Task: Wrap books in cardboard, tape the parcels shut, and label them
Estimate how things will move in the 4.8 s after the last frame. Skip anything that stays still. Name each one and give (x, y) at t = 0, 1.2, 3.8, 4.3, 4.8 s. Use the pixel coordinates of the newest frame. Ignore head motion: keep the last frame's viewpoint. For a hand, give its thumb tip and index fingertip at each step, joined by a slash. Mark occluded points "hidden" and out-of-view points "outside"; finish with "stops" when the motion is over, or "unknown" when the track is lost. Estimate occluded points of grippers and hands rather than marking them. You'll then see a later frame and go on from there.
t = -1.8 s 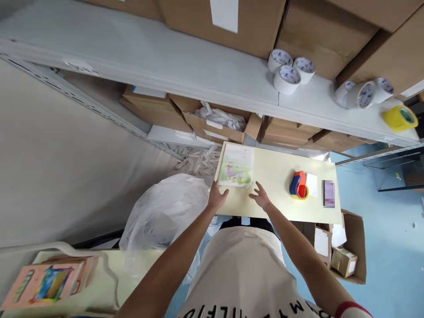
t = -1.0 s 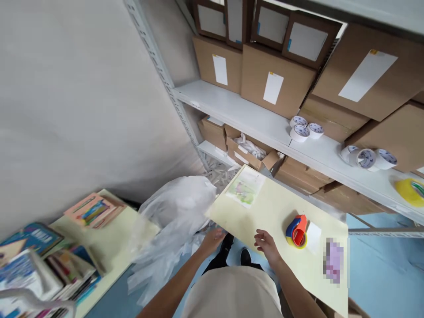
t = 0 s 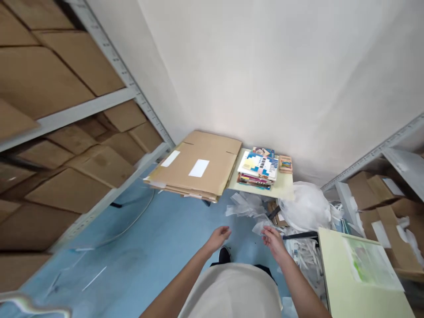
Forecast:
brown cardboard box with white labels: (197, 163) (197, 166) (410, 258) (414, 293) (423, 308)
left hand: (234, 231)/(231, 231) (183, 183)/(187, 190) (394, 215)/(379, 204) (411, 260)/(418, 247) (423, 266)/(404, 252)
right hand: (264, 232)/(264, 229) (213, 174)/(218, 175) outside unknown

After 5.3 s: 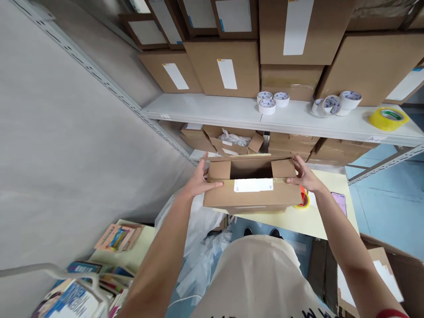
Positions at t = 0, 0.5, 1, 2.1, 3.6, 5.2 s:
brown cardboard box with white labels: (252, 183) (252, 174) (245, 170) (245, 186) (238, 194) (234, 202)
blue and orange tape dispenser: (303, 199) (303, 199) (303, 199) (303, 199) (257, 170) (259, 178)
left hand: (221, 182)/(210, 154) (221, 180)/(210, 167) (217, 177)/(206, 166) (233, 188)/(233, 176) (264, 207)/(257, 182) (237, 180)/(237, 186)
right hand: (287, 181)/(289, 153) (279, 165)/(279, 152) (270, 160)/(269, 147) (266, 178)/(265, 162) (258, 161)/(265, 166) (261, 171)/(263, 170)

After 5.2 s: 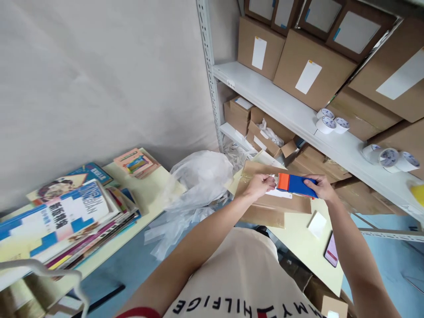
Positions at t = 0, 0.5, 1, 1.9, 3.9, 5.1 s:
brown cardboard box with white labels: (272, 194) (272, 194) (277, 191) (285, 185) (307, 182) (286, 182)
blue and orange tape dispenser: (296, 185) (290, 185) (289, 185) (334, 184) (314, 212) (321, 242)
left hand: (275, 176)/(272, 181) (235, 172)/(236, 178) unknown
right hand: (304, 181)/(300, 180) (296, 180)/(294, 183) (295, 181)/(294, 184) (324, 184)/(327, 188) (300, 218)/(301, 213) (316, 209)/(321, 203)

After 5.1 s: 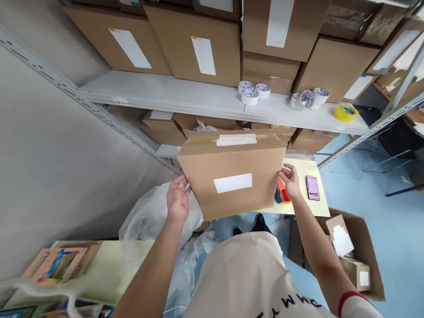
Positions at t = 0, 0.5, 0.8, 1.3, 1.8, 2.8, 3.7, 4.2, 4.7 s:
plastic-wrapped pale green book: hidden hidden hidden hidden hidden hidden (208, 162) (221, 168) (223, 166)
brown cardboard box with white labels: (232, 172) (243, 175) (244, 177) (245, 194) (245, 186) (251, 178) (258, 173) (261, 170) (263, 170)
left hand: (180, 187)/(186, 177) (212, 160)/(214, 155) (185, 182)/(205, 176) (188, 187)/(203, 167) (193, 174)/(192, 159) (230, 198)/(211, 173) (225, 189)/(228, 170) (216, 177)/(212, 173) (215, 174)/(216, 171)
right hand: (277, 174)/(279, 166) (276, 176)/(278, 165) (286, 182)/(279, 176) (295, 186)/(290, 175) (297, 191)/(300, 170) unknown

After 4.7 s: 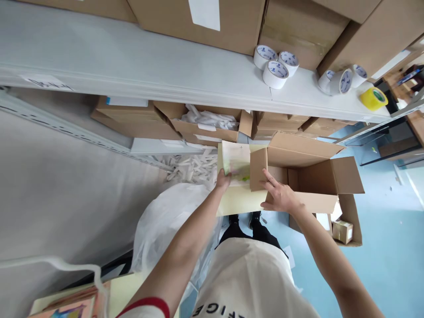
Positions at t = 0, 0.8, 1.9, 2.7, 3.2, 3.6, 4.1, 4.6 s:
plastic-wrapped pale green book: (237, 163) (279, 106) (276, 167) (276, 167) (276, 167) hidden hidden hidden
brown cardboard box with white labels: (301, 175) (301, 177) (309, 177) (292, 171) (277, 170) (274, 174) (273, 170) (271, 161)
left hand: (229, 173)/(229, 169) (255, 137)/(241, 113) (275, 163)/(250, 145) (261, 193)/(255, 179) (241, 172)/(227, 158) (245, 177)/(238, 157) (274, 185)/(266, 158) (274, 174)/(263, 151)
right hand: (263, 204)/(258, 185) (293, 195)/(301, 171) (341, 182)/(356, 170) (325, 185)/(316, 183) (326, 150)/(315, 136) (306, 168)/(302, 164) (315, 178)/(312, 179) (301, 183)/(301, 182)

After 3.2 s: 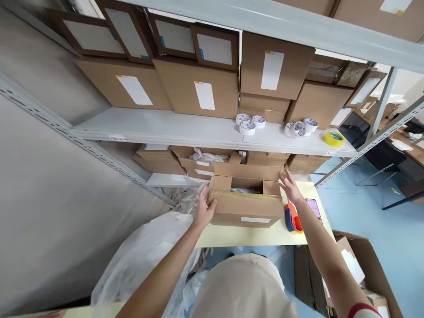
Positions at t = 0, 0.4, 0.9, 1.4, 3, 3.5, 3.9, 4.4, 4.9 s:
brown cardboard box with white labels: (246, 196) (244, 201) (244, 197) (244, 189) (250, 210) (250, 210) (253, 212) (257, 208) (252, 203)
blue and orange tape dispenser: (293, 219) (293, 219) (293, 219) (294, 219) (286, 202) (281, 201) (280, 205) (284, 202) (298, 208)
left hand: (215, 198)/(207, 186) (217, 202)/(213, 184) (243, 212)/(239, 186) (246, 201)/(238, 180) (227, 188)/(221, 194) (221, 195)/(220, 201) (227, 199)/(220, 187) (237, 227)/(234, 188) (228, 226)/(223, 188)
right hand: (286, 177)/(284, 167) (276, 196)/(276, 193) (297, 210)/(295, 212) (286, 217)/(288, 218) (278, 193)/(292, 203) (270, 194)/(279, 204) (271, 196)/(279, 207) (280, 194)/(290, 204) (298, 198)/(304, 207)

